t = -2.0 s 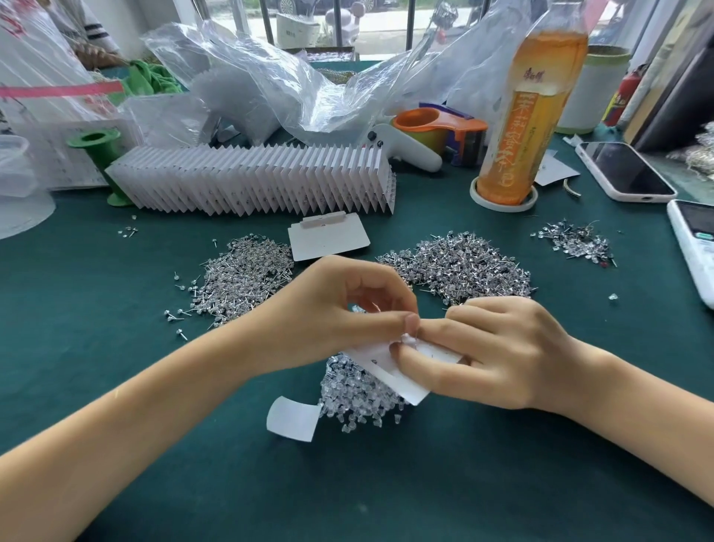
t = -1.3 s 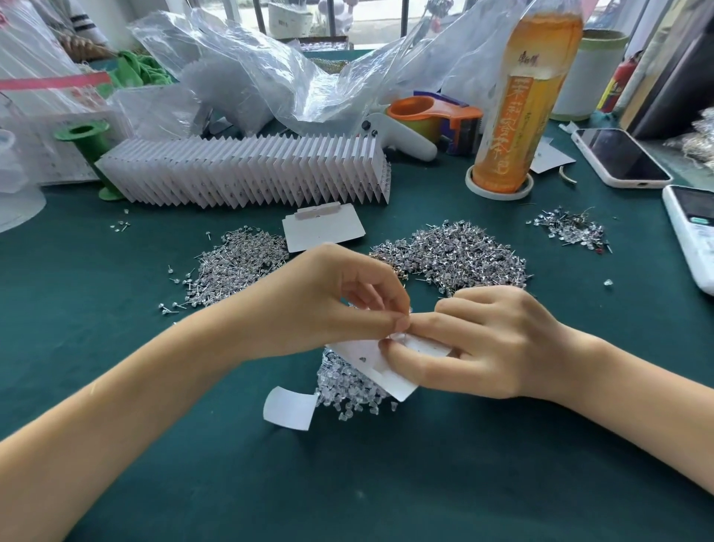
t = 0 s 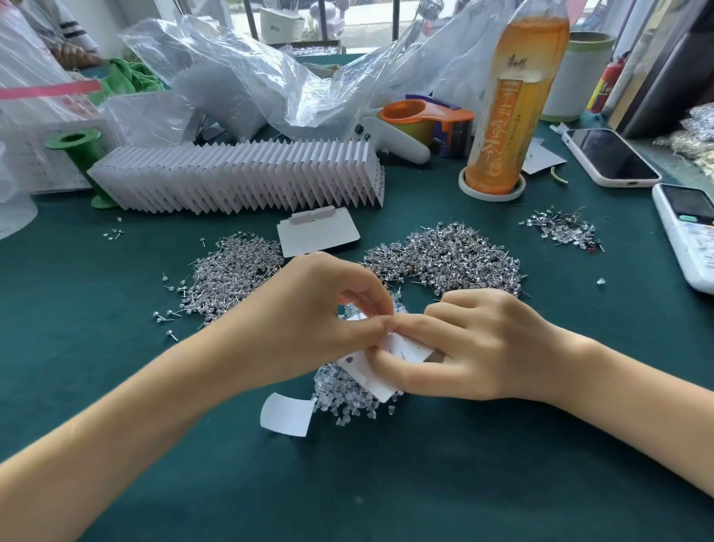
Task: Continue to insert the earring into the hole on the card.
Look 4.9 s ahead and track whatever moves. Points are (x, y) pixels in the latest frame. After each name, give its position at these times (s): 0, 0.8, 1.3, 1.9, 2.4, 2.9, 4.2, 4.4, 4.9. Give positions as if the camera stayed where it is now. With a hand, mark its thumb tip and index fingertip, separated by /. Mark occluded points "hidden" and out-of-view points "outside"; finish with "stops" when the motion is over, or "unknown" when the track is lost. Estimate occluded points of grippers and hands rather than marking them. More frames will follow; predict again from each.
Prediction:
white earring display card: (385, 360) (380, 363) (408, 225) (348, 233) (349, 251) (373, 270) (371, 269) (371, 270) (374, 274)
left hand: (399, 326)/(401, 328) (405, 335)/(403, 335) (410, 273)/(393, 187) (367, 265)/(342, 189) (360, 289)/(348, 212) (387, 309)/(377, 233) (388, 308)/(375, 233) (391, 309)/(377, 234) (393, 314)/(383, 238)
right hand: (405, 327)/(374, 345) (416, 322)/(368, 341) (407, 247)/(419, 219) (414, 277)/(412, 272) (399, 298)/(397, 294) (411, 259)/(401, 257) (454, 298)/(454, 293) (451, 310)/(456, 305) (456, 264)/(463, 262)

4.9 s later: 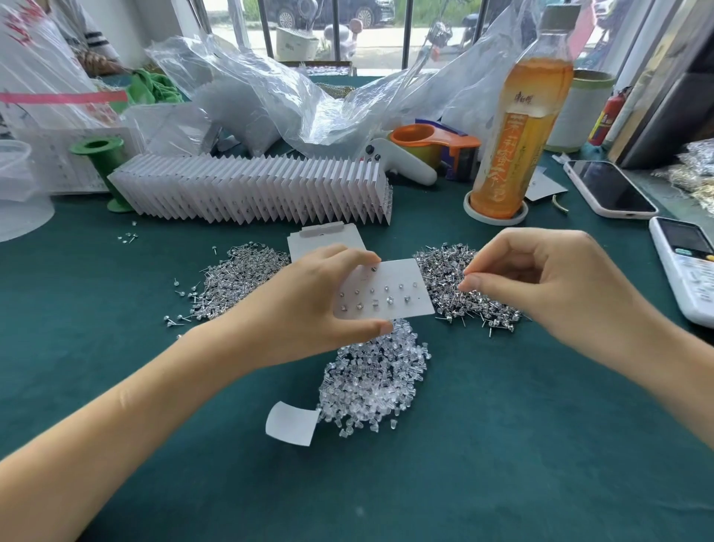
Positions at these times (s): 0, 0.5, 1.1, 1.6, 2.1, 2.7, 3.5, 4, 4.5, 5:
white earring display card: (382, 291) (386, 301) (395, 308) (398, 307) (397, 299) (400, 301) (422, 261) (429, 255) (377, 350) (365, 386)
left hand: (399, 330)/(391, 256) (404, 340)/(398, 264) (412, 349)/(403, 269) (417, 348)/(405, 267) (416, 340)/(405, 260) (417, 343)/(408, 262) (348, 268)/(352, 267) (358, 305)/(365, 303) (367, 283)/(372, 268) (391, 353)/(415, 336)
right hand: (461, 285)/(467, 283) (441, 308)/(445, 304) (425, 306)/(436, 311) (422, 303)/(431, 310) (448, 279)/(439, 267) (431, 308)/(429, 296) (453, 278)/(456, 262) (456, 271)/(463, 258) (432, 328)/(420, 332) (415, 352)/(400, 363)

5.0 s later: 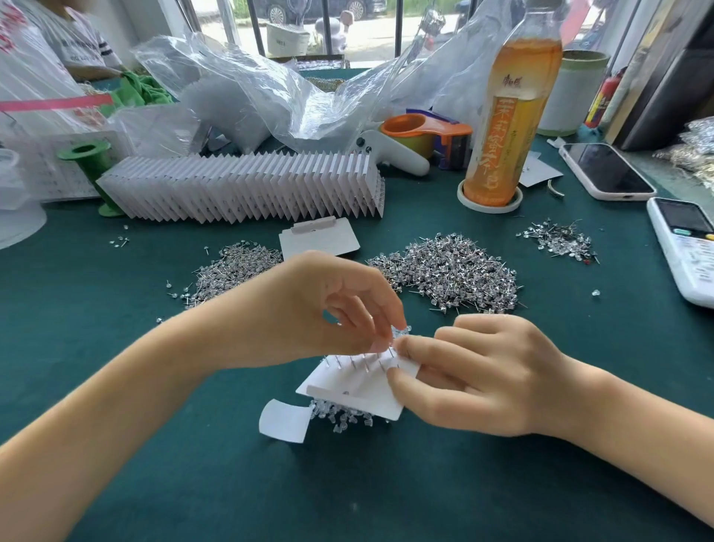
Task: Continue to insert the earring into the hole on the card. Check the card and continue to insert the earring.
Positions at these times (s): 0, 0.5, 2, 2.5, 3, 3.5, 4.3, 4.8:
white earring display card: (357, 380) (356, 382) (355, 387) (357, 385) (359, 381) (360, 351) (359, 359) (358, 360)
left hand: (382, 346)/(405, 328) (381, 344)/(404, 328) (385, 352)/(406, 335) (391, 356)/(409, 341) (400, 357)/(408, 340) (342, 275)/(349, 269) (346, 316)/(352, 312) (336, 305)/(342, 301)
right hand: (407, 344)/(391, 356) (407, 346)/(393, 358) (413, 351)/(394, 360) (416, 349)/(398, 361) (419, 343)/(400, 360) (418, 324)/(404, 339) (415, 334)/(405, 341) (413, 334)/(402, 340)

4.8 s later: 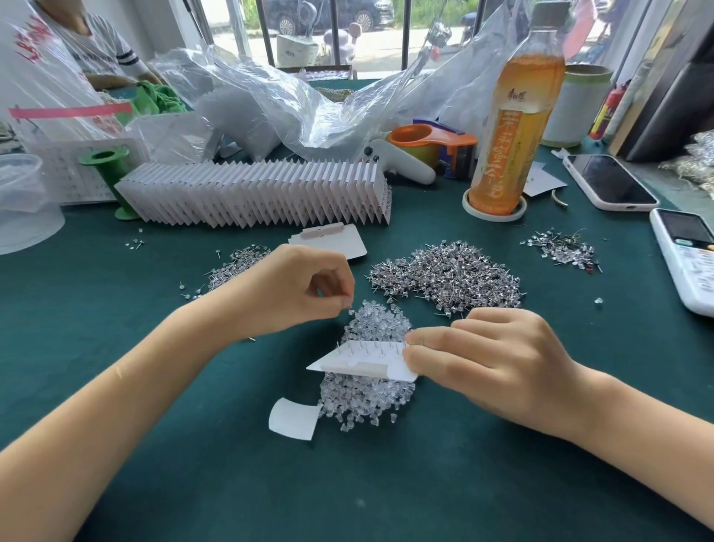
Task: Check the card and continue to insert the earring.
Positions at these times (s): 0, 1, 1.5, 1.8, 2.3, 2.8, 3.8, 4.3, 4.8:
white earring display card: (366, 360) (363, 367) (362, 372) (363, 376) (362, 379) (359, 378) (361, 386) (366, 350) (411, 251)
left hand: (344, 308)/(350, 304) (405, 337)/(412, 324) (416, 349)/(419, 335) (414, 352)/(422, 343) (408, 357)/(417, 349) (412, 349)/(414, 345) (408, 363)/(415, 365) (418, 314)/(420, 325) (367, 265)/(369, 267)
right hand: (420, 336)/(409, 342) (419, 337)/(404, 350) (418, 337)/(400, 357) (420, 340)/(401, 357) (421, 342)/(398, 361) (417, 340)/(398, 353) (415, 345)/(393, 359) (417, 327)/(399, 337) (436, 263)/(438, 249)

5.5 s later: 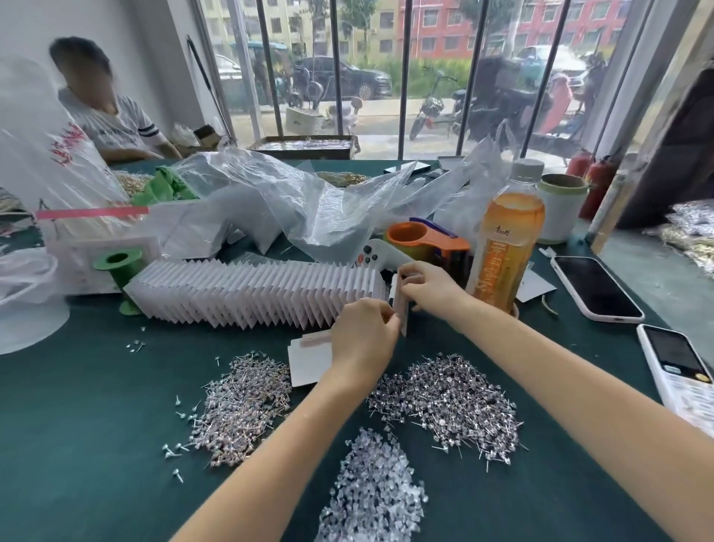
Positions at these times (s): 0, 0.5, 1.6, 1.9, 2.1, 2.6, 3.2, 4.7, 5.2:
white earring display card: (399, 304) (387, 295) stops
white earring display card: (314, 358) (314, 358) (323, 361) (281, 340) (270, 372) (245, 398) (218, 388) (234, 441) (228, 415)
left hand: (397, 308)/(399, 316) (383, 302)/(377, 327) (310, 344)/(310, 344) (278, 361)/(274, 357) (255, 407)/(228, 325) (242, 443)/(241, 359) (229, 414)/(205, 345) (262, 469)/(221, 343) (245, 446)/(199, 333)
right hand: (404, 285)/(397, 267) (383, 284)/(386, 272) (338, 343)/(338, 309) (310, 345)/(313, 339) (302, 353)/(294, 347) (277, 365)/(281, 357) (243, 428)/(247, 414) (228, 431)/(227, 429) (246, 373)/(254, 385)

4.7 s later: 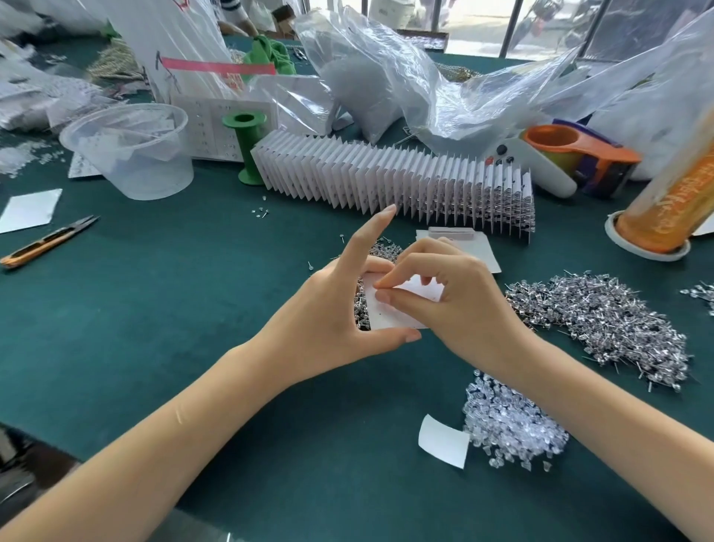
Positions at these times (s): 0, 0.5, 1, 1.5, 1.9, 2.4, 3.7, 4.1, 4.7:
white earring display card: (402, 302) (393, 278) (363, 259) (374, 268) (410, 304) (410, 299) (637, 338) (600, 374) (567, 387)
left hand: (419, 335)/(393, 202) (400, 312)/(368, 189) (376, 288)/(337, 182) (388, 301)/(356, 191) (418, 334)/(402, 215) (416, 331)/(400, 210) (484, 319)/(487, 315) (496, 336)/(496, 333) (556, 354)/(549, 351)
right hand: (378, 297)/(378, 294) (418, 238)/(420, 253) (399, 326)/(403, 321) (412, 282)/(414, 281) (391, 281)/(385, 279) (391, 292)/(391, 282) (602, 328)/(646, 335) (568, 362)/(630, 361) (569, 370)/(601, 373)

